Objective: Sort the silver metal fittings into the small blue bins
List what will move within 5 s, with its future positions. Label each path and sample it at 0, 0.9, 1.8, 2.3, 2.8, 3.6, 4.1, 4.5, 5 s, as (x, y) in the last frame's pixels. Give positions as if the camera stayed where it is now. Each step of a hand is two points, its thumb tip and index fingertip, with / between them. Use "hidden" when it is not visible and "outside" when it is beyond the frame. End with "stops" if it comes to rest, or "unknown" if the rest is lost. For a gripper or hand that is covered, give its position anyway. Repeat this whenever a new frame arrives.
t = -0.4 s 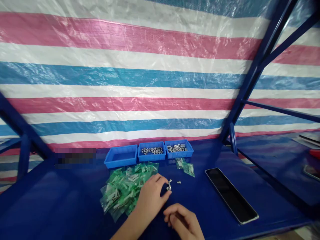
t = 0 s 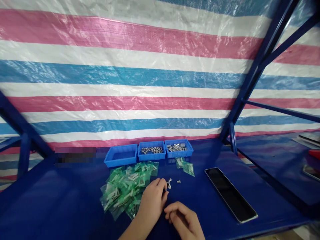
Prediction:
silver screw: (166, 189) (164, 199) (150, 148) hidden hidden hidden hidden hidden hidden
silver screw: (170, 187) (170, 187) (170, 187) (169, 188) (167, 185) (164, 197) (165, 201) (165, 190) hidden
left hand: (163, 192)/(167, 191) (158, 204)/(160, 199) (150, 149)/(154, 147) (168, 191)/(173, 190) (164, 185)/(168, 187) (162, 198)/(163, 188) (167, 205)/(164, 200) (162, 190)/(166, 187) (170, 181)/(169, 175)
right hand: (170, 210)/(165, 215) (169, 202)/(166, 204) (162, 213)/(154, 212) unknown

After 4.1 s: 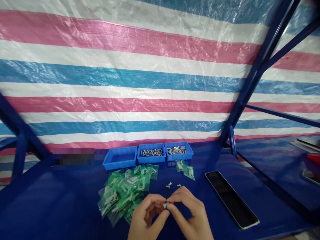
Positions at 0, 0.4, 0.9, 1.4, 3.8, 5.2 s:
silver screw: (166, 205) (167, 194) hidden hidden hidden hidden
silver screw: (170, 183) (170, 183) hidden hidden (171, 186) (157, 207)
left hand: (168, 210)/(165, 205) (163, 193)/(166, 191) (170, 185)/(169, 178) (166, 188)/(172, 187) (170, 189)/(173, 188) (158, 211)/(158, 207)
right hand: (169, 204)/(168, 208) (166, 213)/(159, 210) (168, 215)/(162, 218) (172, 207)/(167, 207) unknown

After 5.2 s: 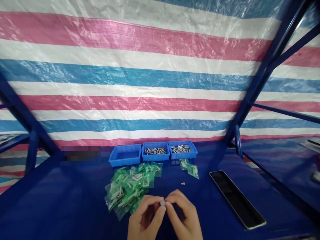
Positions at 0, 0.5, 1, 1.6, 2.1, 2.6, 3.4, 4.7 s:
silver screw: (162, 203) (159, 151) hidden hidden hidden hidden hidden hidden
silver screw: (183, 183) (183, 183) (179, 188) (175, 194) (172, 204) (167, 202) hidden hidden
left hand: (164, 206)/(163, 202) (158, 155)/(162, 151) (160, 185)/(164, 175) (163, 198)/(167, 191) (170, 208)/(171, 201) unknown
right hand: (166, 202)/(162, 209) (169, 208)/(162, 208) (189, 188)/(177, 183) (176, 192)/(171, 194) (175, 203)/(173, 204) (169, 202)/(166, 208) (165, 220)/(157, 217) (192, 178)/(185, 172)

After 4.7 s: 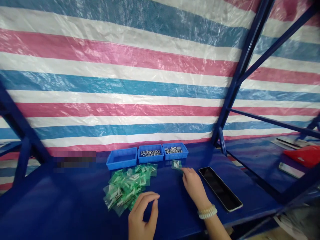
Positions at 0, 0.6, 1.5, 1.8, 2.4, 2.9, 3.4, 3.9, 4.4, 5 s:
small clear bag of metal fittings: (184, 171) (159, 176) (157, 175) (129, 150) (129, 157) stops
small clear bag of metal fittings: (177, 165) (177, 165) (177, 165) (177, 165) (177, 165) (176, 168) (168, 183) (159, 182) (157, 186) (148, 172)
left hand: (155, 202)/(159, 198) (151, 179)/(151, 174) (150, 188)/(151, 183) (127, 155)/(127, 154) (131, 157)/(130, 154) (131, 157)/(129, 154) (158, 175)/(157, 171) (153, 184)/(150, 184) (143, 212)/(156, 205) (139, 174)/(138, 176)
right hand: (184, 175)/(178, 171) (162, 182)/(160, 178) (162, 185)/(162, 175) (162, 181)/(159, 176) (179, 166)/(174, 166) (179, 170)/(176, 171) (168, 172)/(167, 173) (162, 185)/(163, 181) (172, 191)/(166, 197) (169, 181)/(167, 169)

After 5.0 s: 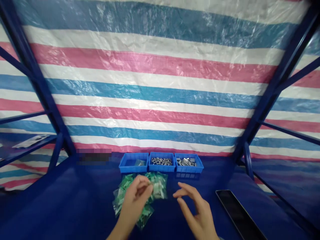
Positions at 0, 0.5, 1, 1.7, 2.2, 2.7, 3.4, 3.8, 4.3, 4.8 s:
small clear bag of metal fittings: (158, 187) (140, 163) (140, 163) (140, 163) (140, 163) (140, 163) (140, 163) hidden hidden hidden
small green bag of metal fittings: hidden hidden hidden (164, 190) (162, 193) (166, 206) (164, 202) (144, 165) (141, 162) (140, 161)
small green bag of metal fittings: hidden hidden hidden hidden hidden hidden (165, 205) (165, 205) (165, 205) (170, 196)
left hand: (148, 184)/(147, 186) (141, 157)/(139, 154) (140, 161)/(138, 158) (149, 177)/(152, 172) (159, 193)/(156, 184) (151, 210)/(159, 219) (159, 203)/(157, 206) (141, 163)/(138, 165) (141, 157)/(140, 154) (158, 185)/(158, 180)
right hand: (181, 199)/(179, 185) (191, 192)/(186, 186) (163, 199)/(161, 190) (170, 191)/(169, 188) (170, 194)/(172, 189) (183, 206)/(178, 218) (173, 204)/(174, 204) (179, 194)/(175, 191) (174, 197)/(174, 191) (170, 200)/(174, 200)

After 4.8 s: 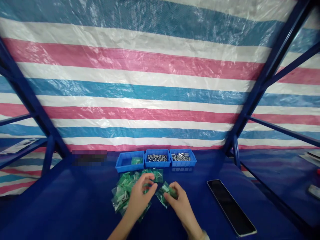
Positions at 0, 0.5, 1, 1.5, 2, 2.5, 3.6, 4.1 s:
small green bag of metal fittings: (165, 194) (161, 198) (162, 201) (153, 196) (137, 161) stops
small green bag of metal fittings: (158, 175) (158, 175) (158, 175) (158, 175) (158, 175) (162, 182) (160, 199) (163, 200)
left hand: (154, 182)/(154, 177) (156, 196)/(154, 194) (151, 209)/(158, 216) (149, 186)/(147, 191) (136, 155)/(135, 152) (137, 165)/(138, 160) (155, 194)/(153, 192) (148, 207)/(157, 213)
right hand: (166, 194)/(169, 194) (166, 198)/(168, 197) (177, 198)/(175, 211) (166, 197)/(165, 190) (164, 198)/(161, 202) (165, 200)/(160, 182) (163, 199)/(163, 199) (179, 197)/(175, 213)

